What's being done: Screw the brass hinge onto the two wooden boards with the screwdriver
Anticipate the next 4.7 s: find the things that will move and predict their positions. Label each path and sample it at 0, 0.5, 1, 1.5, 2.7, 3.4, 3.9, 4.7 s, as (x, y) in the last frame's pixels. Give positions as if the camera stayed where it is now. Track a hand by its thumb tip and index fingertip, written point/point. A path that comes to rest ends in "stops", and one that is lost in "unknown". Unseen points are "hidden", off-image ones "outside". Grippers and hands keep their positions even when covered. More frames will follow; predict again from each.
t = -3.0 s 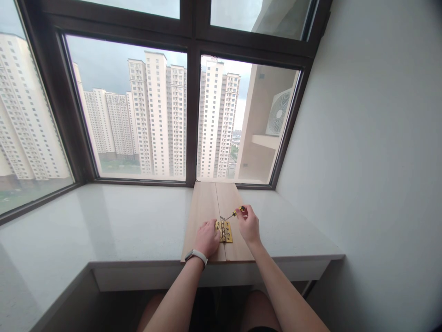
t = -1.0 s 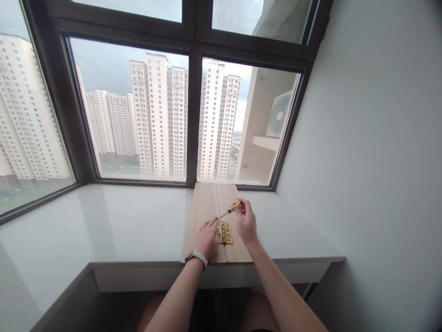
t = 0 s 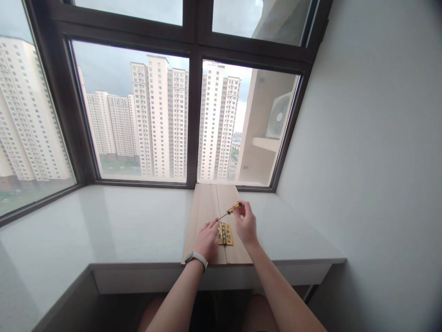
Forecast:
yellow and black screwdriver: (232, 209) (229, 211) (229, 211) (229, 211) (230, 211) (229, 214) (228, 216) (223, 217)
small metal screw: (218, 220) (218, 221) (217, 222) (217, 221) (217, 224) (219, 231) stops
left hand: (216, 232)/(221, 221) (216, 232)/(221, 221) (217, 231)/(220, 221) (215, 233)/(221, 223) (211, 236)/(213, 217) stops
right hand: (235, 206)/(237, 204) (231, 209)/(231, 203) (231, 209)/(230, 204) (233, 208)/(231, 203) (232, 208)/(233, 201) (229, 211)/(229, 204) (229, 213)/(228, 205) (224, 215)/(221, 205)

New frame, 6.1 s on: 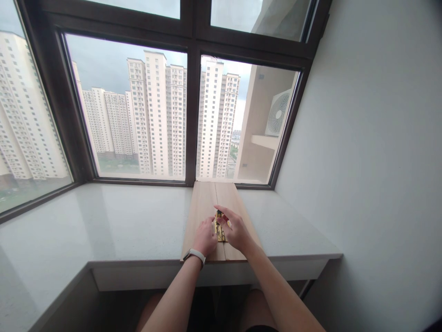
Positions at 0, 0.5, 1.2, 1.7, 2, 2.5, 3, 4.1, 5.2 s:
right hand: (220, 218)/(214, 207) (220, 217)/(215, 207) (217, 213)/(219, 209) (219, 211)/(214, 207) (216, 212)/(217, 210) (216, 208)/(216, 209) (221, 205)/(217, 206) stops

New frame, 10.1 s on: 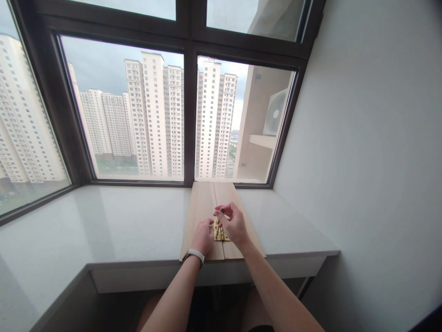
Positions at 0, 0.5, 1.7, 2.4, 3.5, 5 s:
yellow and black screwdriver: (220, 219) (219, 217) (220, 218) (220, 221) (223, 226) (222, 228)
left hand: (211, 228)/(216, 225) (211, 228)/(215, 225) (210, 229)/(215, 225) (210, 230)/(215, 225) (214, 239)/(216, 232) (213, 242)/(217, 234)

